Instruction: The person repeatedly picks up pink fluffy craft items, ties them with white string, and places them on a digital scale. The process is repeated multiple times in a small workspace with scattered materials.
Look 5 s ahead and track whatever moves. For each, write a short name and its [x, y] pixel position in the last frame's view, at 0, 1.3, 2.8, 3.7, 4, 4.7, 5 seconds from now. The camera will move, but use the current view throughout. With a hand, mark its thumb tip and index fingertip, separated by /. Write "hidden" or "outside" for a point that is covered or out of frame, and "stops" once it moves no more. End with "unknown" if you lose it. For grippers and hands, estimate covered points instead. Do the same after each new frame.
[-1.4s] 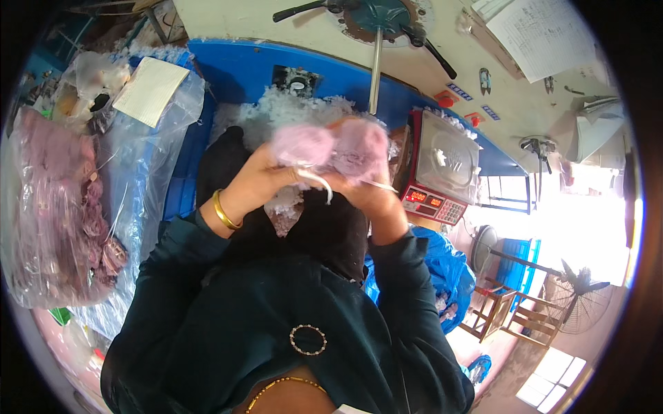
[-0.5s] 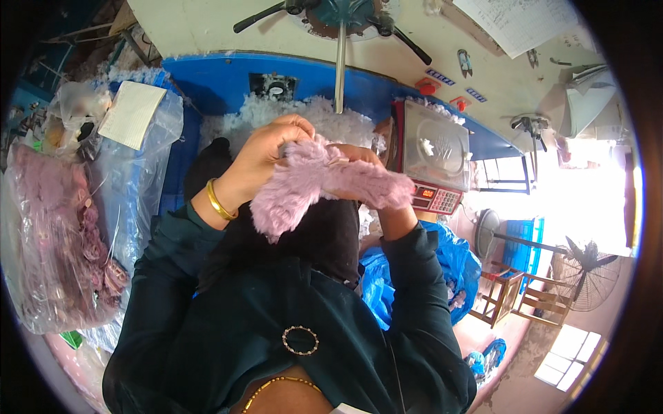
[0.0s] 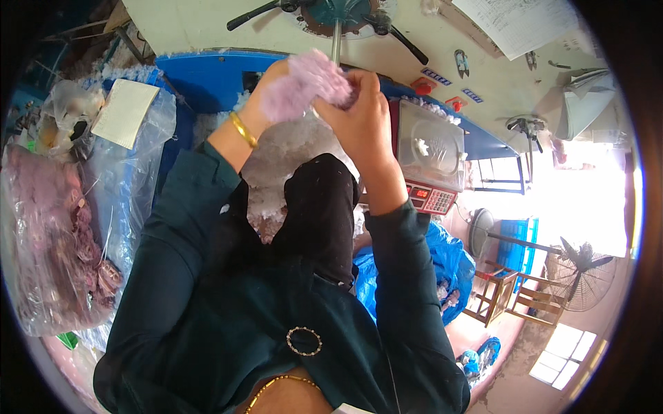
pink plush bunny: [311, 85] [333, 96] [324, 91] [320, 81] [315, 99] [334, 77] [323, 104]
left hand: [314, 91]/[327, 82] [326, 126]/[312, 96] [326, 142]/[312, 119] [327, 103]/[323, 102] [327, 118]/[334, 108] [322, 113]/[335, 97] [330, 140]/[337, 120]
right hand: [321, 98]/[342, 80] [355, 40]/[354, 46] [333, 79]/[341, 83] [335, 53]/[341, 66] [333, 74]/[340, 84] [344, 77]/[349, 85] [339, 94]/[348, 107]

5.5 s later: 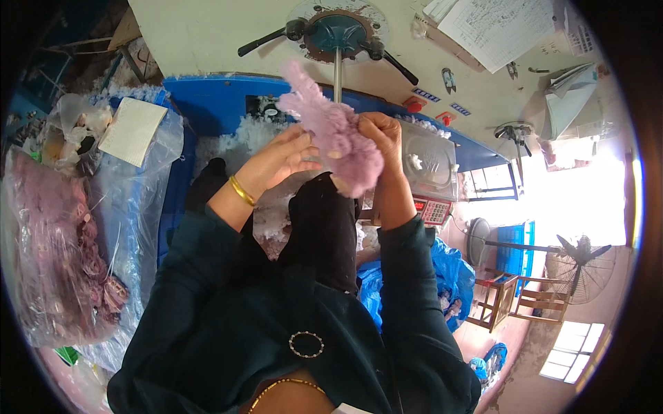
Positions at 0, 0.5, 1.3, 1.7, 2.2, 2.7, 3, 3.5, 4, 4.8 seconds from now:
pink plush bunny: [338, 139] [323, 103] [325, 115] [334, 101] [353, 171] [419, 161] [421, 165] [388, 190] hidden hidden
pink plush bunny: hidden hidden hidden hidden hidden hidden hidden hidden [95, 270] [185, 180]
left hand: [309, 136]/[324, 129] [326, 119]/[336, 113] [312, 123]/[314, 112] [344, 86]/[340, 92] [323, 177]/[331, 170] [270, 186]/[280, 194] [256, 190]/[264, 195] [239, 206]/[240, 209] [101, 273]/[90, 274] [147, 183]/[151, 179]
right hand: [358, 124]/[355, 131] [320, 111]/[337, 113] [317, 121]/[327, 112] [349, 69]/[339, 83] [337, 197]/[360, 152] [437, 158]/[450, 162] [440, 152]/[441, 159] [378, 210]/[371, 191] [420, 229]/[421, 228] [241, 204]/[238, 180]

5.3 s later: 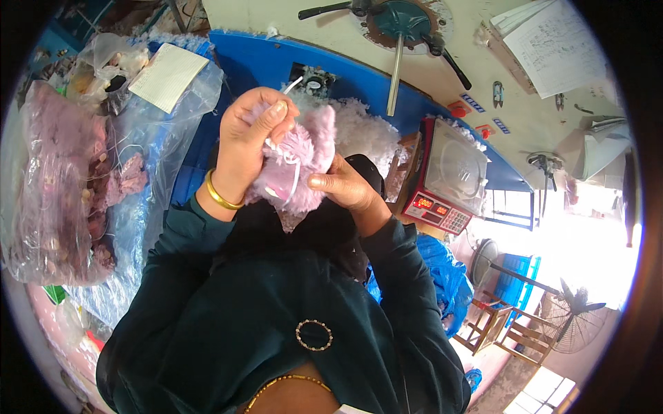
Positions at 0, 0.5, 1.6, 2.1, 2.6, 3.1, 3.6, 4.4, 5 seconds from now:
pink plush bunny: [293, 166] [343, 153] [381, 93] [397, 101] [383, 109] [366, 134] [364, 126] [371, 92] [377, 84]
left hand: [286, 109]/[291, 107] [327, 160]/[331, 139] [374, 68]/[380, 70] [365, 129]/[363, 115] [381, 130]/[371, 99] [350, 104]/[363, 106] [367, 84]/[391, 93] [368, 84]/[377, 91] [384, 91]/[374, 94]
right hand: [309, 175]/[290, 151] [344, 179]/[340, 140] [408, 52]/[420, 52] [384, 101]/[402, 91] [400, 59]/[414, 53] [379, 143]/[360, 134] [377, 124]/[393, 136] [381, 60]/[389, 69] [386, 51]/[390, 59]

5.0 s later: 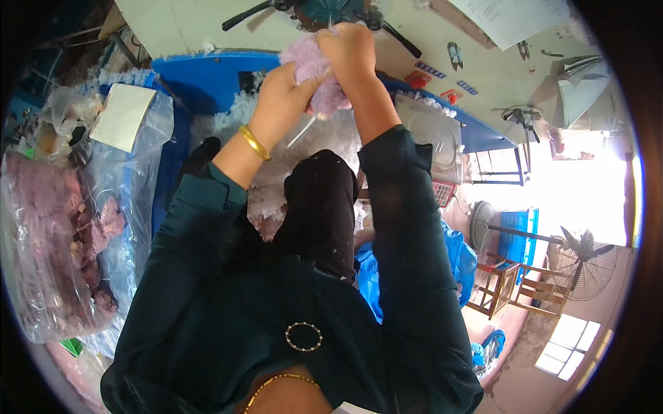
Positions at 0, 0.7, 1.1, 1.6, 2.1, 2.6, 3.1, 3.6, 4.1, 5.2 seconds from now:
pink plush bunny: [317, 77] [330, 61] [310, 65] [335, 114] [319, 78] [322, 85] [325, 83] [332, 131] [424, 142] [445, 270]
left hand: [325, 82]/[316, 87] [325, 103]/[329, 76] [324, 90]/[328, 76] [317, 104]/[331, 92] [337, 105]/[330, 91] [327, 103]/[318, 92] [336, 60]/[328, 71] [314, 140]/[319, 134] [271, 164]/[283, 173] [140, 200]/[125, 197]
right hand: [320, 40]/[328, 46] [337, 68]/[341, 81] [333, 62]/[341, 77] [359, 99]/[356, 105] [325, 89]/[334, 72] [339, 77]/[339, 73] [341, 29]/[326, 60] [304, 168]/[342, 114] [433, 135]/[446, 136] [438, 251]/[450, 235]

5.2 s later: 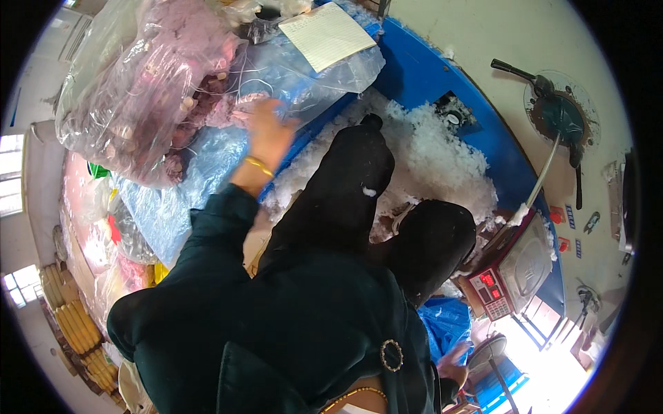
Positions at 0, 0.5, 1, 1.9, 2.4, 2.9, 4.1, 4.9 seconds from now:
pink plush bunny: [234, 110] [250, 76] [452, 164] [472, 237] [499, 235] [515, 179] [530, 182] [505, 208]
left hand: [293, 118]/[282, 104] [249, 86]/[246, 79] [445, 177]/[453, 161] [442, 252]/[456, 242] [468, 229]/[477, 215] [511, 170]/[520, 160] [518, 201]/[520, 179] [495, 185]/[496, 187]
right hand: [462, 348]/[478, 344] [479, 256]/[486, 244] [426, 191]/[443, 167] [448, 259]/[455, 231] [470, 249]/[487, 219] [515, 197]/[525, 192] [559, 146]/[561, 145] [517, 216]/[500, 202]

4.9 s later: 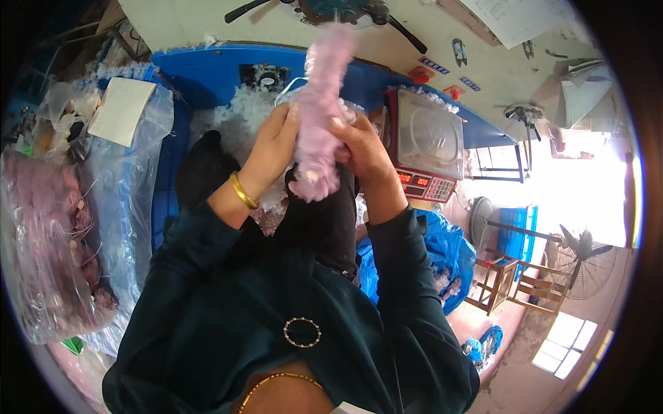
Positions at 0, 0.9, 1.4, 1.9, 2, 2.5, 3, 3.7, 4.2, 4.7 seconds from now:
pink plush bunny: [320, 122] [321, 79] [322, 72] [324, 74] [320, 74] [325, 78] [316, 63] [342, 103] [327, 69] [342, 78]
left hand: [301, 112]/[314, 110] [329, 122]/[315, 104] [309, 64]/[316, 80] [326, 81]/[324, 82] [324, 79]/[324, 78] [331, 113]/[332, 94] [328, 95]/[332, 80] [320, 93]/[334, 98] [336, 88]/[339, 75] [346, 73]/[341, 68]
right hand: [334, 120]/[317, 121] [328, 61]/[339, 65] [328, 32]/[338, 39] [326, 36]/[333, 45] [326, 43]/[334, 53] [342, 80]/[345, 96] [337, 59]/[349, 73] [359, 86]/[355, 95] [339, 70]/[340, 68] [370, 37]/[342, 56]

